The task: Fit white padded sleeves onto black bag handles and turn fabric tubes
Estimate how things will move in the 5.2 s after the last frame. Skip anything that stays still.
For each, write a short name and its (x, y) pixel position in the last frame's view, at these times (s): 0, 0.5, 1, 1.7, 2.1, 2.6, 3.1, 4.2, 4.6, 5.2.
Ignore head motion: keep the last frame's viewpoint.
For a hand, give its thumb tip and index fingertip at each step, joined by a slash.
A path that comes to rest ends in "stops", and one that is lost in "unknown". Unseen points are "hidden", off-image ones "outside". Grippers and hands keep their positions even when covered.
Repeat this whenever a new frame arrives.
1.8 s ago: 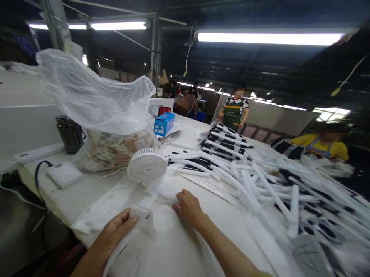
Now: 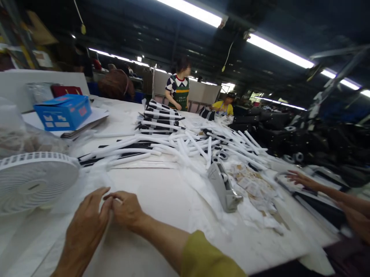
bunch of translucent white plastic sleeves: (205, 192) (205, 192) (199, 191) (179, 186) (172, 211) (174, 195) (172, 178) (160, 190) (160, 189) (150, 188)
left hand: (108, 201)/(113, 190) (139, 201)/(142, 195) (185, 197)/(189, 198) (184, 189)/(190, 192) (183, 192)/(183, 195) (193, 208)/(194, 206) (192, 210)/(195, 211) (162, 178)/(161, 182) (159, 176)/(157, 175) (157, 174)/(159, 173)
right hand: (109, 202)/(102, 199) (200, 198)/(202, 182) (206, 186)/(202, 182) (190, 204)/(184, 192) (192, 188)/(191, 195) (177, 183)/(174, 184) (176, 163)/(176, 161) (164, 183)/(167, 191) (163, 184)/(167, 191) (173, 162)/(168, 161)

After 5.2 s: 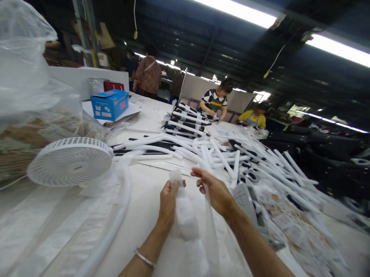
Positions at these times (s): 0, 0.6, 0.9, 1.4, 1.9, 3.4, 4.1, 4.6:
bunch of translucent white plastic sleeves: (186, 212) (181, 202) (182, 203) (183, 204) (182, 200) (194, 190) (201, 193) (192, 199)
left hand: (179, 181)/(181, 180) (177, 181)/(183, 178) (180, 182)/(183, 178) (180, 180)/(183, 178) (186, 184)/(188, 182) (196, 200)/(199, 197) (200, 205)/(207, 208) (193, 206)/(196, 203)
right hand: (201, 174)/(194, 171) (177, 165)/(179, 159) (178, 164)/(179, 160) (174, 179)/(176, 182) (176, 174)/(180, 157) (200, 152)/(196, 154) (213, 151)/(209, 150) (211, 175)/(208, 175)

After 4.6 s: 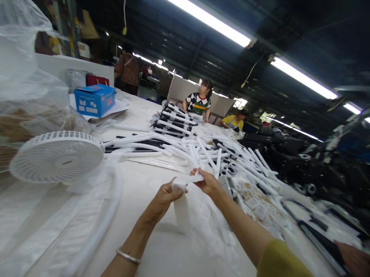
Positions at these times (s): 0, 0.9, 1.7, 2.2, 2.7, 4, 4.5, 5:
bunch of translucent white plastic sleeves: (183, 189) (167, 195) (190, 220) (182, 247) (175, 249) hidden hidden (197, 236)
left hand: (184, 191)/(186, 189) (174, 186)/(178, 184) (180, 225)/(176, 234) (148, 260)/(138, 271) (144, 259)/(129, 267) unknown
right hand: (199, 168)/(196, 169) (179, 182)/(169, 178) (206, 201)/(200, 189) (196, 238)/(186, 212) (187, 233)/(185, 227) unknown

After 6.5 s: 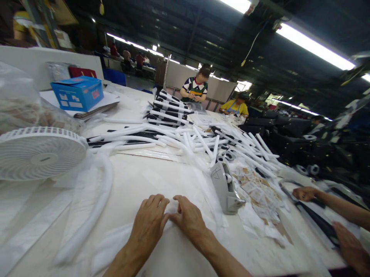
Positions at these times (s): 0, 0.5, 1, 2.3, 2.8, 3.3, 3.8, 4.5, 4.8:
bunch of translucent white plastic sleeves: (142, 229) (135, 234) stops
bunch of translucent white plastic sleeves: (205, 189) (205, 189) (205, 190) (164, 212) (163, 202) (161, 203) (161, 197) (160, 200) (160, 201)
left hand: (166, 210)/(171, 203) (177, 189)/(176, 196) (176, 187)/(175, 191) (159, 178)/(160, 179) (158, 179)/(153, 171) (152, 176)/(154, 177) (156, 177)/(155, 175) (153, 175)/(163, 175) (157, 177)/(159, 175)
right hand: (175, 215)/(173, 200) (195, 187)/(194, 184) (198, 176)/(200, 177) (192, 253)/(186, 235) (164, 192)/(167, 185) (168, 192)/(169, 184) (170, 179)/(174, 174) (164, 193)/(168, 182) (163, 192)/(165, 188)

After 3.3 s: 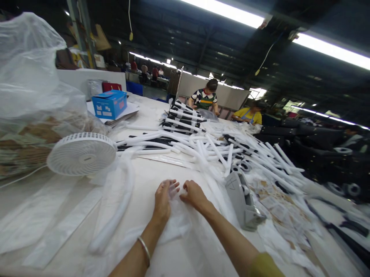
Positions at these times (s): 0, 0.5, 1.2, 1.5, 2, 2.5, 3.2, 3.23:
bunch of translucent white plastic sleeves: (178, 208) (180, 201) (178, 204) (178, 205) (180, 199) (181, 203) (176, 199) (176, 199)
left hand: (170, 180)/(170, 182) (173, 182)/(171, 179) (171, 180)/(179, 180) (174, 182)/(175, 180) (174, 180)/(175, 181) (174, 182)/(176, 181) (169, 181)/(173, 178) (168, 181)/(173, 178)
right hand: (183, 198)/(184, 190) (187, 185)/(189, 180) (180, 198)/(184, 187) (180, 197)/(181, 193) (189, 171)/(188, 170) (194, 163)/(193, 167) (180, 193)/(184, 201) (180, 194)/(184, 202)

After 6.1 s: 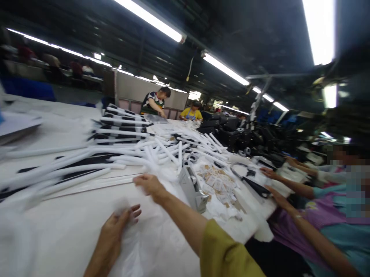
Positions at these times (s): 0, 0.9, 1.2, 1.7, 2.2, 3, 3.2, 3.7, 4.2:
bunch of translucent white plastic sleeves: (132, 235) (134, 230) (127, 242) (125, 238) (125, 247) (115, 241) (116, 240) (120, 253) (123, 251)
left hand: (131, 210)/(134, 206) (136, 214)/(140, 213) (129, 211)/(132, 210) (127, 211)/(130, 209) (117, 211)/(120, 209) (104, 213)/(126, 208) (113, 212)/(124, 209) (112, 212)/(112, 211) (114, 209)/(118, 208)
right hand: (130, 183)/(133, 183) (131, 200)/(131, 198) (140, 181)/(143, 184) (126, 206)/(130, 200) (164, 155)/(163, 157) (116, 218)/(123, 230) (118, 217)/(124, 230) (122, 257)/(124, 262) (151, 221)/(150, 216)

